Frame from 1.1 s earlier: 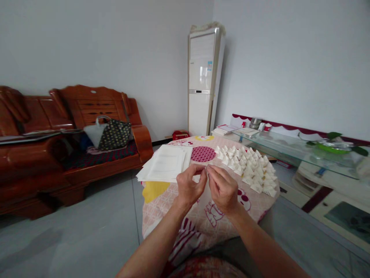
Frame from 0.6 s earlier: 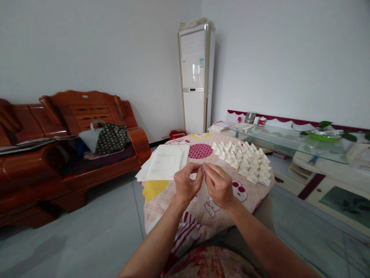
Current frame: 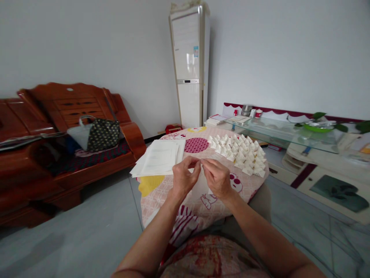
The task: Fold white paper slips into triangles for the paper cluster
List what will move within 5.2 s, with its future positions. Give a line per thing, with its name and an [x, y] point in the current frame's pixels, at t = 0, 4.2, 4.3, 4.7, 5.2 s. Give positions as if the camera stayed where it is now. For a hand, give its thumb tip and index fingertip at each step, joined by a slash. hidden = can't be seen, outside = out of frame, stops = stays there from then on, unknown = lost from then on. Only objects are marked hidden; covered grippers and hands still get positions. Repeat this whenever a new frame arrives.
left hand: [198, 163]/[200, 164] [197, 168]/[198, 164] [197, 168]/[198, 164] [197, 175]/[198, 169] [197, 175]/[198, 169]

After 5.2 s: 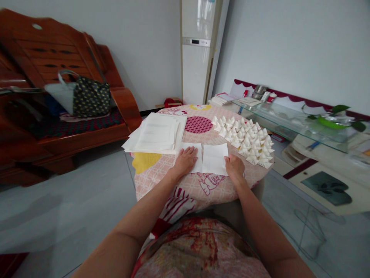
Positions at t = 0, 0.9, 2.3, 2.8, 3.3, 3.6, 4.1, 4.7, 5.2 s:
white paper slip: [193, 158] [192, 157] [195, 155] [195, 152] [193, 146] [195, 127] [189, 131] stops
left hand: [195, 158]/[197, 151] [188, 154]/[189, 149] [194, 172]/[201, 155] [191, 168]/[202, 155] [187, 155]/[195, 145] [187, 135]/[192, 124] [185, 137]/[190, 131] [192, 140]/[192, 133] [203, 145]/[203, 140]
right hand: [226, 157]/[227, 161] [231, 159]/[231, 164] [230, 160]/[231, 167] [232, 160]/[234, 167] [227, 154]/[230, 161] [227, 155]/[230, 162] [227, 155]/[230, 162] [228, 153]/[228, 159] [224, 149]/[224, 154]

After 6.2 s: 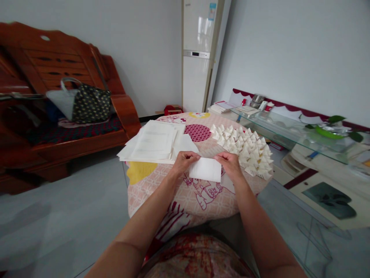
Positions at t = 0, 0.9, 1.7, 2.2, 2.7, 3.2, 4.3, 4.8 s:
white paper slip: [205, 169] [203, 168] [206, 164] [209, 152] [205, 152] [203, 168] [202, 164] [202, 165]
left hand: [201, 158]/[199, 161] [204, 157]/[204, 159] [194, 153]/[193, 154] [205, 154]/[202, 153] [201, 153]/[199, 154] [193, 172]/[199, 175] [193, 164]/[193, 156] [192, 164]/[192, 155]
right hand: [215, 157]/[214, 160] [210, 158]/[209, 161] [219, 158]/[220, 158] [223, 154]/[224, 155] [218, 157]/[218, 154] [213, 173]/[208, 175] [211, 166]/[209, 163] [209, 164]/[208, 163]

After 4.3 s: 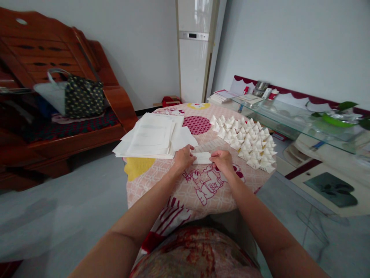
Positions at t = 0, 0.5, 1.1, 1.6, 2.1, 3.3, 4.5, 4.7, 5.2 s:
left hand: [193, 158]/[192, 149] [192, 158]/[192, 148] [192, 157]/[189, 147] [192, 157]/[190, 148] [192, 157]/[193, 149] [201, 161]/[207, 160] [200, 162]/[206, 156] [195, 163]/[204, 156] [189, 157]/[197, 153]

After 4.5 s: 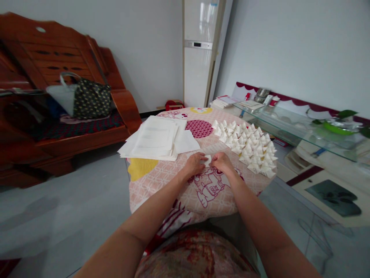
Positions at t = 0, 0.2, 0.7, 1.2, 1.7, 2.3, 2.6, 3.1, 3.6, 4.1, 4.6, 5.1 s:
white paper slip: [208, 160] [206, 161] [202, 162] [205, 161] [205, 161] [210, 159] [213, 154] [208, 160] stops
left hand: [202, 166]/[208, 160] [197, 166]/[206, 159] [191, 160]/[199, 156] [200, 163]/[203, 153] [201, 164]/[205, 154] [204, 159]/[207, 161] [202, 161]/[208, 163] [195, 164]/[203, 167] [196, 168]/[202, 165] [198, 168]/[200, 168] [200, 160]/[200, 161] [200, 161]/[199, 161]
right hand: [211, 164]/[211, 165] [211, 165]/[211, 165] [211, 165]/[212, 165] [210, 164]/[210, 162] [210, 163]/[209, 161] [216, 155]/[216, 155] [219, 156]/[219, 154] [215, 161]/[213, 158] [216, 164]/[212, 159] [215, 171]/[207, 173] stops

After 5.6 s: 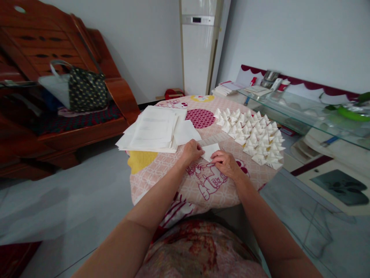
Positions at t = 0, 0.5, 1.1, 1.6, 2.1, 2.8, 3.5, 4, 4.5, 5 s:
left hand: [201, 152]/[200, 152] [201, 153]/[201, 153] [201, 152]/[201, 153] [201, 153]/[201, 153] [201, 152]/[201, 153] [198, 155]/[201, 149] [200, 156]/[202, 149] [199, 157]/[206, 157] stops

